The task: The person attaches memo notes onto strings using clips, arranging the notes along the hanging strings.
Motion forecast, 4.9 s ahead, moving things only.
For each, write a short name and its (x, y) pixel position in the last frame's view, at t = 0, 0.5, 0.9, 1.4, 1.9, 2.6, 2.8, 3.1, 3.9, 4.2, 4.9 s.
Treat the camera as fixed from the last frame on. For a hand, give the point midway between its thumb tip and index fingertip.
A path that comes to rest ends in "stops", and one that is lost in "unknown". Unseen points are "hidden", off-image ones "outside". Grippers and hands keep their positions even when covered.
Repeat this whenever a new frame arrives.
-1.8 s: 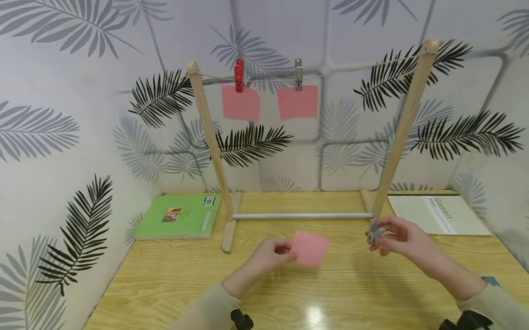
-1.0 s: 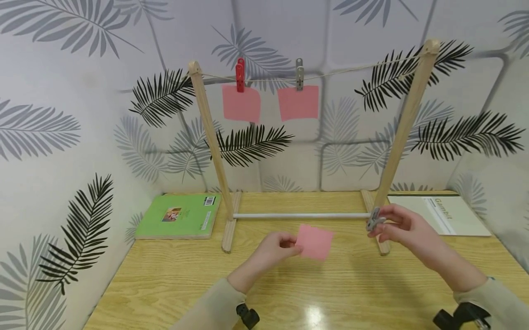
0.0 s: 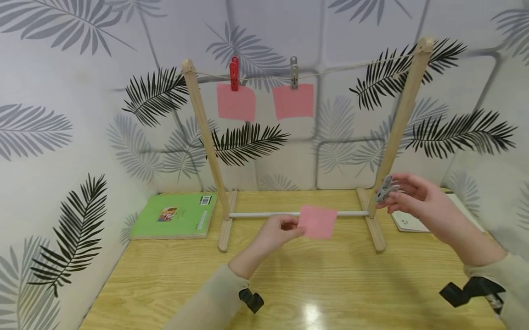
pink memo note: (317, 223) (324, 212) (329, 200) (333, 182) (330, 172) (329, 156) (328, 150) (327, 142) (331, 128) (332, 122) (342, 119)
gray plastic clothespin: (386, 189) (392, 174) (394, 163) (393, 147) (397, 125) (399, 102) (396, 96) (391, 90) (386, 68) (386, 61) (381, 50)
left hand: (304, 223) (310, 212) (313, 203) (318, 189) (316, 179) (315, 165) (313, 160) (314, 153) (315, 140) (316, 134) (325, 130)
right hand: (378, 186) (387, 173) (389, 163) (388, 145) (391, 125) (396, 103) (393, 98) (388, 92) (382, 70) (384, 61) (382, 49)

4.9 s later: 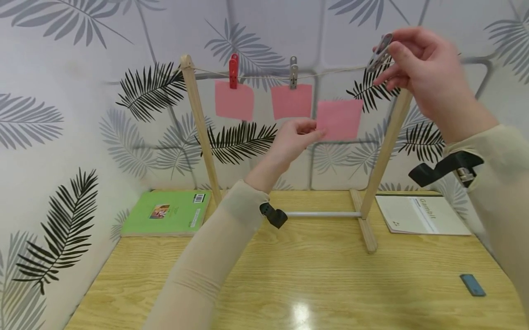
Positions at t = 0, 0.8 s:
right hand: (380, 53) (370, 49)

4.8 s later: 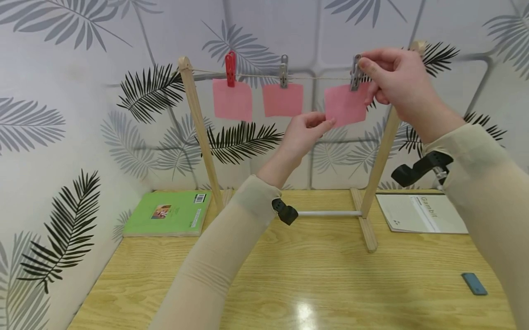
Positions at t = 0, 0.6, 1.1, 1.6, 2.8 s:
pink memo note: (345, 105) (345, 99) (344, 96) (344, 91) (344, 91)
left hand: (331, 123) (327, 123) (323, 124) (320, 127) (297, 145)
right hand: (352, 70) (351, 66) (352, 62) (353, 62) (382, 66)

